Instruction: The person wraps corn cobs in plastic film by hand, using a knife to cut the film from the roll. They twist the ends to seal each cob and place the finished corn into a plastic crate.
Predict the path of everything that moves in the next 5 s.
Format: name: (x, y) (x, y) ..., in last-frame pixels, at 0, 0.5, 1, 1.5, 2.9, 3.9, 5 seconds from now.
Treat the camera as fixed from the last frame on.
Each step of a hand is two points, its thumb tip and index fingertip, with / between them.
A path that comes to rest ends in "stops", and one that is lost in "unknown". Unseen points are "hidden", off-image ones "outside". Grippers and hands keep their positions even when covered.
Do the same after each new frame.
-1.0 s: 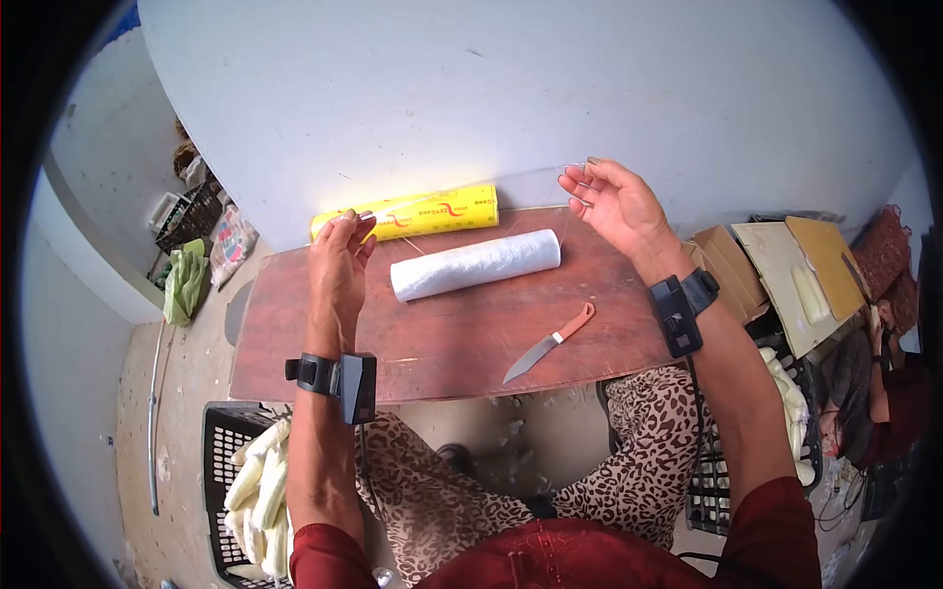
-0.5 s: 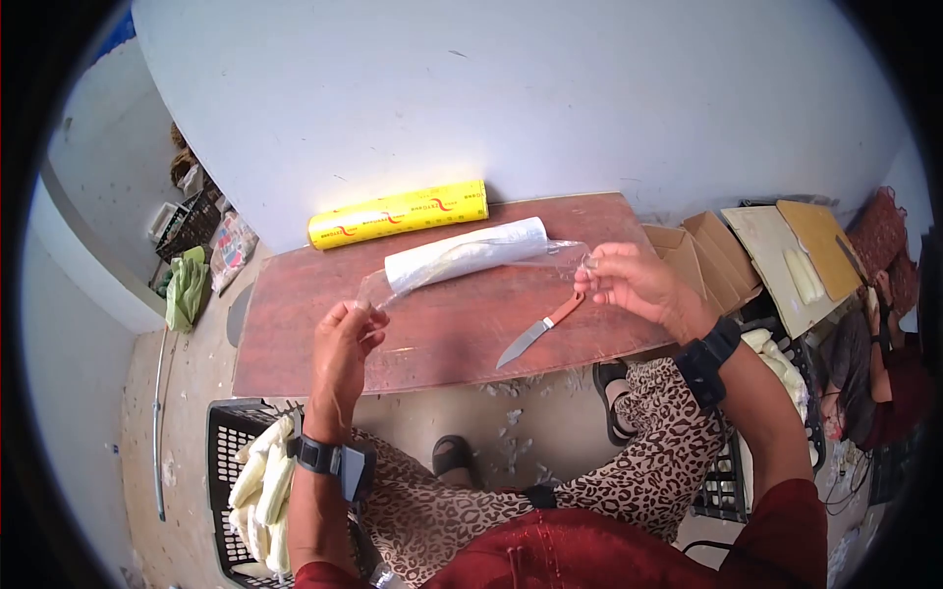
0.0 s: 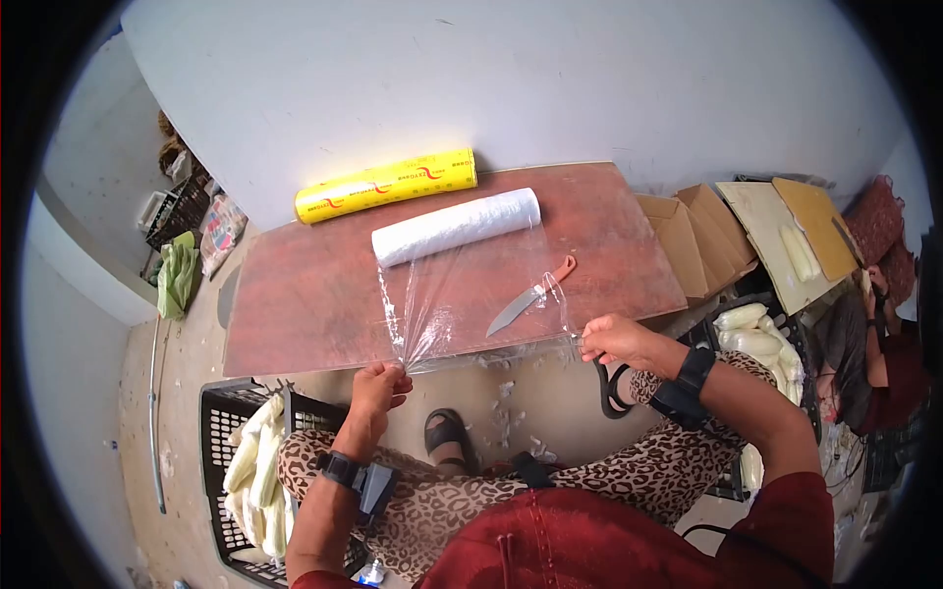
left hand: (400, 367)/(402, 373) (420, 375)/(420, 381) (421, 373)/(420, 378) (417, 420)/(418, 414) (432, 388)/(425, 354) (484, 336)/(487, 295) (490, 379)/(500, 354)
right hand: (580, 345)/(581, 349) (577, 358)/(581, 361) (574, 360)/(579, 361) (576, 365)/(577, 362) (599, 361)/(597, 329) (796, 263)/(810, 251) (792, 264)/(812, 260)

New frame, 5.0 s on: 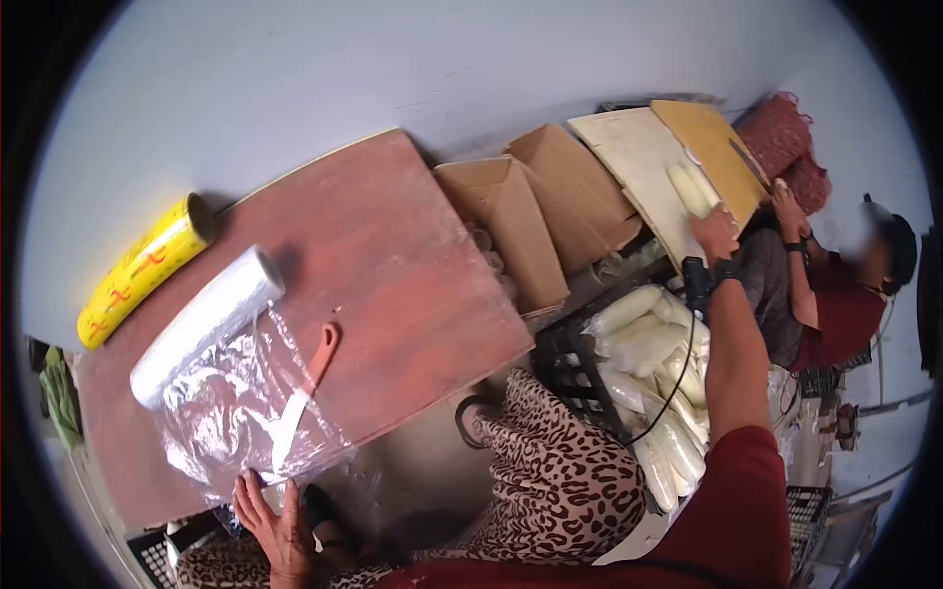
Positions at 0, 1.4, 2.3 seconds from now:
pale husked corn cob: (690, 193) (215, 503) (238, 501)
left hand: (294, 502)/(289, 476) (282, 515)/(284, 490) (274, 526)/(249, 505)
right hand: (690, 216)/(718, 207) (284, 485)/(267, 438) (305, 475)/(276, 439)

